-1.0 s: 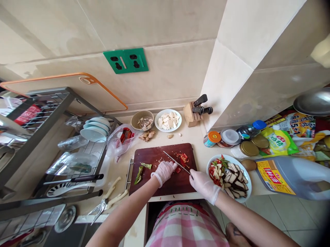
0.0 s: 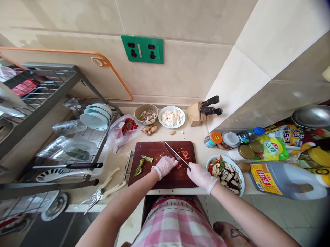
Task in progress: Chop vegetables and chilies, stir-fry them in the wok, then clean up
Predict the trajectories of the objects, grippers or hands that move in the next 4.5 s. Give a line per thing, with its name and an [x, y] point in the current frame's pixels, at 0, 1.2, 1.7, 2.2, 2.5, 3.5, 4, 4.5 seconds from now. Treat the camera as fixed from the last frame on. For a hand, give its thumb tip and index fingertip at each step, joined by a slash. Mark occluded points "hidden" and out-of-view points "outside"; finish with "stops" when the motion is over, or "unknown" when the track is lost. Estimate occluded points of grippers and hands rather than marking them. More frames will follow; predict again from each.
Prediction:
steel cleaver with black handle: [179, 158] [176, 158] [178, 159] [187, 160] [198, 168] [187, 152] [180, 121] [187, 123]
chopped red chili pieces: [184, 157] [181, 157] [181, 157] [180, 159] [179, 158] [180, 145] [171, 116] [170, 120]
left hand: [172, 163]/[176, 162] [167, 163]/[167, 162] [164, 172]/[164, 167] [176, 163]/[177, 152] [170, 167]/[171, 151] [183, 152]/[182, 138] unknown
right hand: [186, 168]/[186, 170] [183, 170]/[183, 172] [184, 172]/[185, 174] [192, 172]/[192, 174] [200, 179]/[200, 183] [188, 162]/[188, 164] [179, 127]/[182, 127] [186, 130]/[189, 132]

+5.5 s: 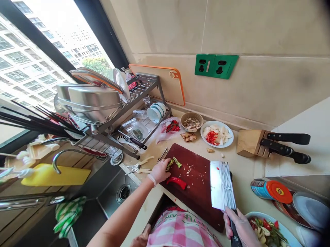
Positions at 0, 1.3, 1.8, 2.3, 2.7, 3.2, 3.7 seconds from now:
long green pepper scraps: [169, 165] [171, 173] [173, 173] [177, 170] [172, 168] [168, 170] [162, 157]
small green pepper piece: [177, 163] [177, 163] [173, 167] hidden hidden hidden [170, 169]
left hand: [168, 172]/[171, 161] [173, 165]/[175, 165] [169, 170]/[172, 167] [173, 178]/[175, 168] [169, 175]/[171, 173] [163, 180]/[165, 168] [161, 164]/[160, 158]

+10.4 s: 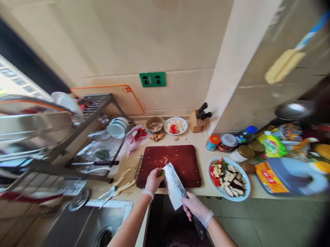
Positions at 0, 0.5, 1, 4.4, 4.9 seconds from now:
steel cleaver with black handle: [177, 189] [283, 226] outside hidden hidden
small green pepper piece: [161, 173] [249, 183] outside outside outside
left hand: [160, 178]/[162, 172] [263, 193]/[261, 184] outside unknown
right hand: [179, 200]/[181, 201] outside outside unknown

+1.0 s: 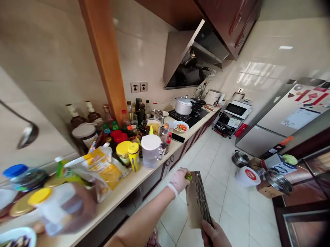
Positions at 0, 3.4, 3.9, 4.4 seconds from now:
small green pepper piece: [189, 177] [180, 130] stops

